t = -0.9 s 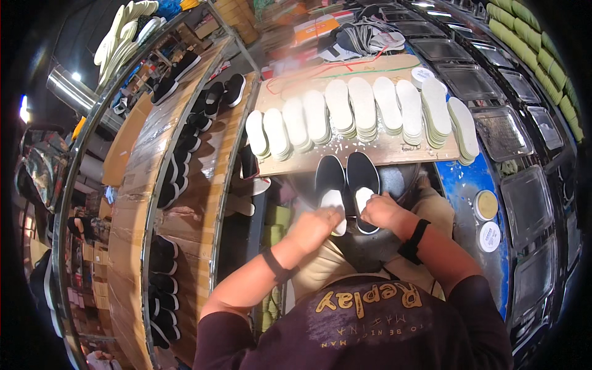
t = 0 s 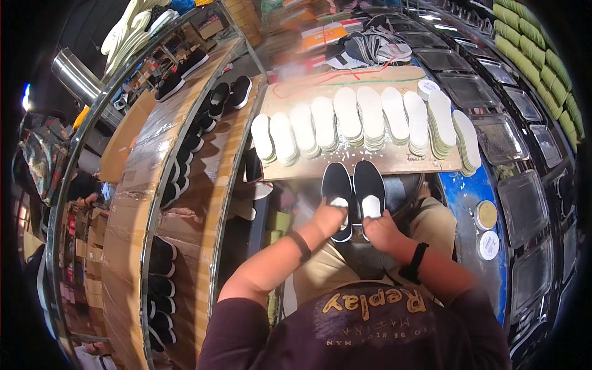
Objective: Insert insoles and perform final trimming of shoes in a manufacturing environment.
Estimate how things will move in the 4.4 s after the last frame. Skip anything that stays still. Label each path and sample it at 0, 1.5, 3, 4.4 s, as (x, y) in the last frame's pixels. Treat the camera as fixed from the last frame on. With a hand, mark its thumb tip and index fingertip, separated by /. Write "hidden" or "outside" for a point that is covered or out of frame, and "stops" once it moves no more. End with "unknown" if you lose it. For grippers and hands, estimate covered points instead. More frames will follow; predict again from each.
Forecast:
black slip-on shoe: (337, 197) (337, 196) (206, 163) (206, 163)
black slip-on shoe: (369, 195) (367, 194) (218, 135) (218, 135)
left hand: (340, 219)/(341, 217) (337, 234)/(339, 225) (323, 207)/(322, 201) (359, 233)/(359, 228)
right hand: (371, 232)/(372, 229) (371, 230)/(370, 227) (442, 231)/(443, 230) (446, 235)/(455, 228)

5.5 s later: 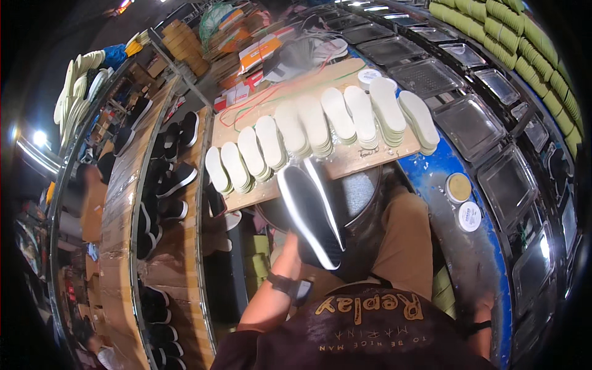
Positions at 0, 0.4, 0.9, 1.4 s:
pair of black slip-on shoes: (312, 213) (295, 225) (305, 244) (303, 244)
black scissors: hidden (437, 235) (330, 219) (348, 215)
left hand: (309, 214)/(317, 212) (303, 227)/(313, 226) (305, 235)/(307, 229) (300, 246)/(303, 241)
right hand: (483, 289)/(485, 290) (432, 245)/(439, 232) (331, 237)/(348, 222) (347, 231)/(363, 222)

